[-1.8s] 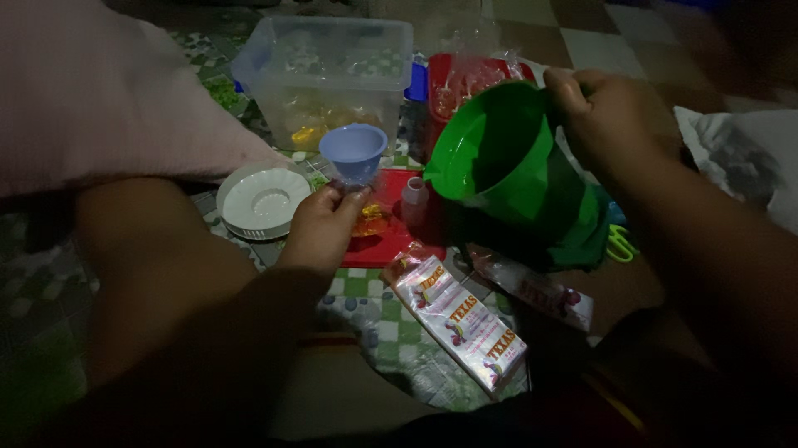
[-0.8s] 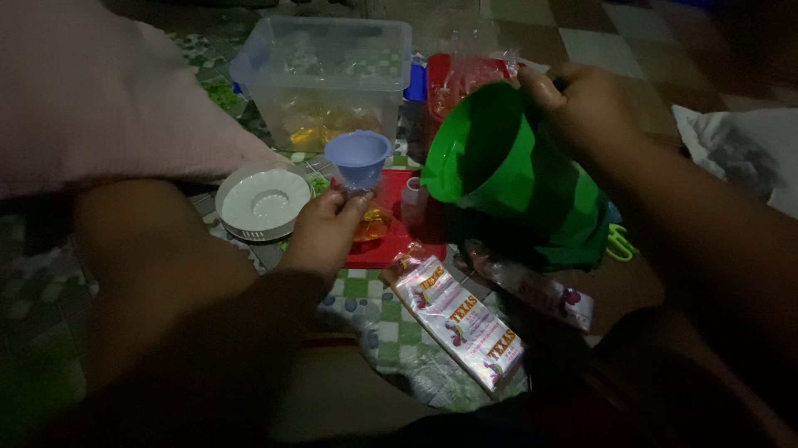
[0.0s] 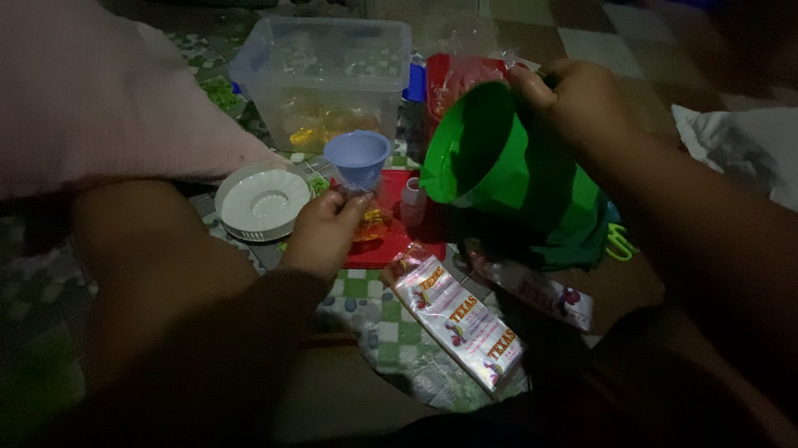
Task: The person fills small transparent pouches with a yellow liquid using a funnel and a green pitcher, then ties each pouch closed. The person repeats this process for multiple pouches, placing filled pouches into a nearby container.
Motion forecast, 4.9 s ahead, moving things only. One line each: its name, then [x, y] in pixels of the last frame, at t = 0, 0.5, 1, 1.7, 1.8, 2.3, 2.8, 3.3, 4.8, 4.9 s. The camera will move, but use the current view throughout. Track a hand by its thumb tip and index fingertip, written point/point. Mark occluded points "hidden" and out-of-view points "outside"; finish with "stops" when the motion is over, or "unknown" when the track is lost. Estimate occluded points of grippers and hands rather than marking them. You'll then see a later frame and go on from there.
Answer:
right hand: [520, 76]/[534, 91] [517, 76]/[532, 92] [512, 73]/[532, 96] [511, 72]/[528, 98] [511, 71]/[528, 98] [508, 75]/[526, 89] [508, 75]/[527, 86] [507, 76]/[526, 88] [521, 82]/[532, 95] [536, 87]/[537, 112]

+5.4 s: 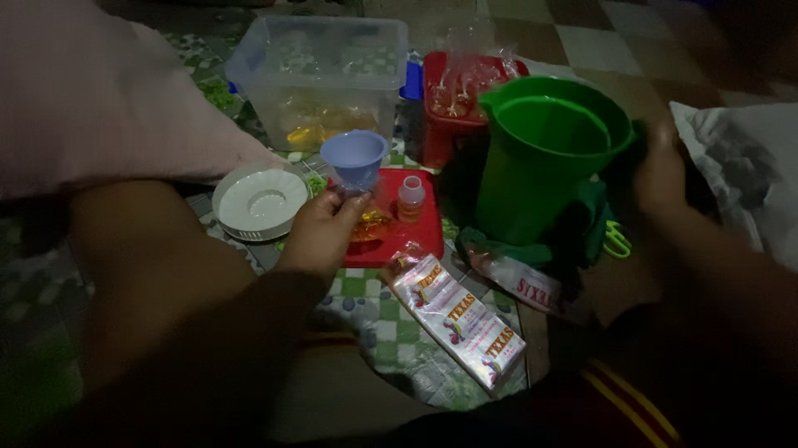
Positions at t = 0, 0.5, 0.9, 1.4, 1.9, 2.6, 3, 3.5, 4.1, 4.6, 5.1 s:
green plastic pitcher: [544, 159] [554, 167] stops
light blue funnel: [353, 156] [352, 155] [349, 153] [371, 151] [349, 148] [355, 155] [353, 154] [356, 154] [360, 156] [363, 160] [364, 163]
small clear plastic bottle: [410, 200] [410, 200] [410, 200] [428, 201] [428, 137] [422, 108] [425, 110] [421, 111] [404, 119] [392, 131] [395, 122]
left hand: [361, 196]/[374, 198] [362, 196]/[368, 206] [359, 198]/[363, 208] [378, 194]/[385, 200] [361, 191]/[367, 192] [363, 198]/[368, 205] [362, 194]/[370, 200] [361, 197]/[369, 200] stops
right hand: [644, 123]/[631, 117] [663, 146]/[652, 149] [483, 148]/[480, 136] [421, 222]/[426, 200] [416, 157]/[424, 140] [408, 137]/[415, 112] [412, 140]/[420, 111] [426, 146]/[431, 89] [438, 148]/[406, 89] [426, 154]/[397, 88] [413, 123]/[394, 80]

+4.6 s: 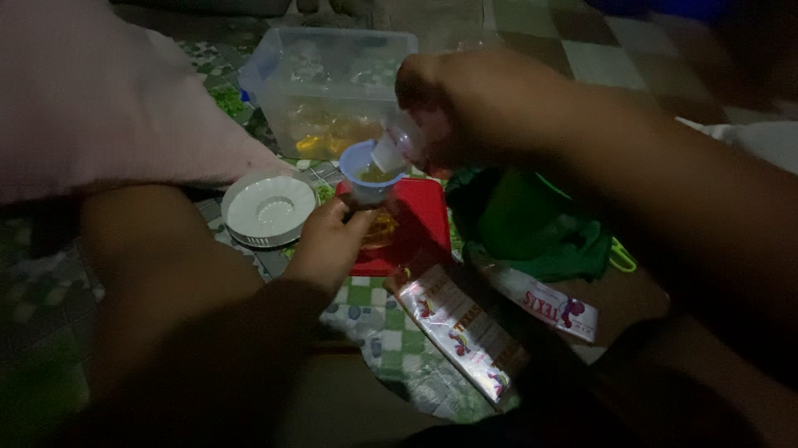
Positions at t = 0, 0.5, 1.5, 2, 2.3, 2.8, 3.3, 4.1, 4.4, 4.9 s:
small clear plastic bottle: [403, 141] [406, 131] [403, 111] [406, 96] [399, 108] [416, 156] [433, 197] [425, 214] stops
left hand: [369, 210]/[383, 209] [371, 208]/[383, 210] [376, 211]/[389, 210] [372, 217]/[382, 216] [371, 212]/[380, 214] [370, 213]/[369, 220] [368, 209]/[373, 210] [375, 211]/[377, 216] [375, 215]/[379, 221] [381, 210]/[384, 212]
right hand: [436, 162]/[408, 98] [423, 133]/[405, 90] [422, 120]/[399, 56] [417, 113]/[398, 45] [418, 118]/[400, 53] [430, 195]/[430, 150] [427, 211]/[426, 191] [439, 183]/[447, 148] [399, 199]/[391, 176] [397, 178]/[393, 165]

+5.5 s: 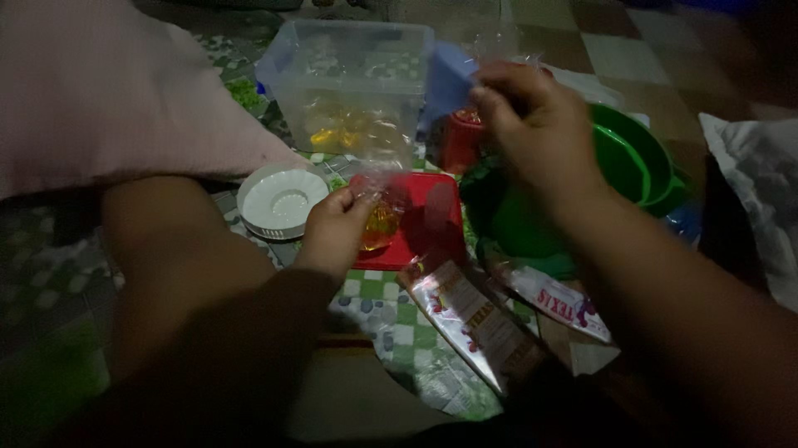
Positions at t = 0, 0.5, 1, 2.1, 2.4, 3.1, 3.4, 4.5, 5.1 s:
light blue funnel: [449, 77] [454, 156] [443, 171] [459, 176] stops
clear pouch of yellow liquid: [379, 219] [379, 220] [381, 218] [400, 220] [409, 223] [407, 213] [416, 214] [415, 225] [405, 196]
left hand: [373, 194]/[383, 195] [369, 200]/[377, 199] [374, 198]/[383, 195] [381, 161]/[413, 180] [405, 152]/[420, 154] [412, 143]/[430, 139] [412, 166]/[418, 188] [397, 189]/[403, 213] [375, 145]/[404, 144]
right hand: [480, 101]/[476, 87] [462, 174]/[463, 159] [451, 195]/[455, 168] [404, 123]/[383, 127] [407, 123]/[388, 134] [411, 106]/[384, 101] [420, 78]/[403, 94] [424, 84]/[409, 102] [402, 235]/[408, 162]

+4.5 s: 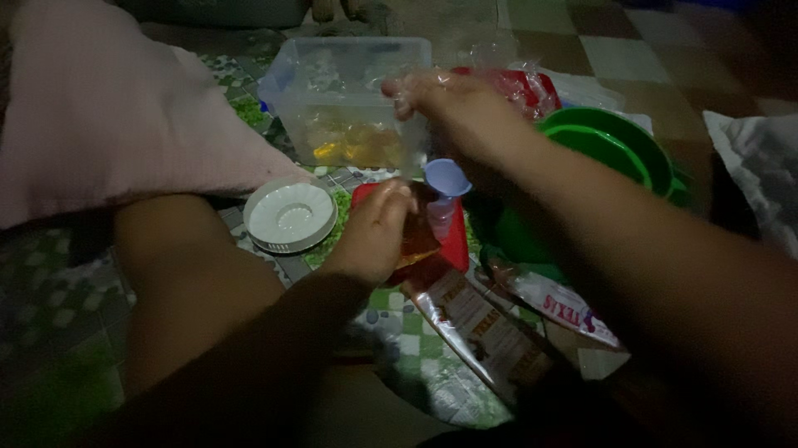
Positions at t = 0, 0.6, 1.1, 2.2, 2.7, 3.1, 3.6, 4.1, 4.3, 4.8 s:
clear pouch of yellow liquid: [415, 230] [405, 201] [406, 197] [397, 196] [421, 183] [418, 238] [399, 221] [410, 239] [401, 230] [410, 242]
left hand: [397, 195]/[403, 218] [373, 153]/[402, 151] [372, 144]/[399, 142] [390, 215]/[378, 223] [391, 148]/[395, 143] [404, 148]/[421, 147] [384, 177]/[384, 179] [388, 199]/[395, 206] [373, 201]/[379, 208] [390, 206]/[396, 208]
right hand: [419, 92]/[405, 110] [402, 240]/[406, 168] [425, 187]/[390, 202] [419, 173]/[418, 193] [402, 194]/[392, 220] [424, 190]/[399, 206] [420, 166]/[414, 165] [411, 170]/[410, 146] [400, 201]/[413, 186] [406, 210]/[415, 208]

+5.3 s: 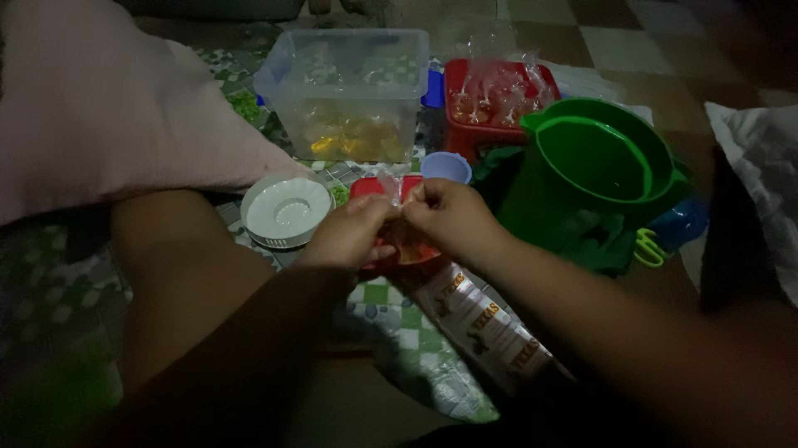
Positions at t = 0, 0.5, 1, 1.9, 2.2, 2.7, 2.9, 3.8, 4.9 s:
clear pouch of yellow liquid: [410, 240] [404, 241] [403, 234] [410, 252] [408, 255] [412, 247] [410, 250] [399, 258] [407, 253]
left hand: [392, 232]/[402, 214] [391, 214]/[397, 221] [394, 214]/[392, 218] [409, 215]/[405, 207] [403, 216]/[399, 222] [395, 209]/[398, 228] [395, 206]/[398, 231] [398, 227]/[395, 229] [398, 211]/[402, 229]
right hand: [406, 206]/[409, 209] [411, 215]/[411, 212] [410, 208]/[416, 212] [419, 209]/[426, 202] [411, 226]/[418, 209] [420, 217]/[421, 205] [410, 224]/[412, 210] [408, 234]/[410, 218] [414, 223]/[417, 209]

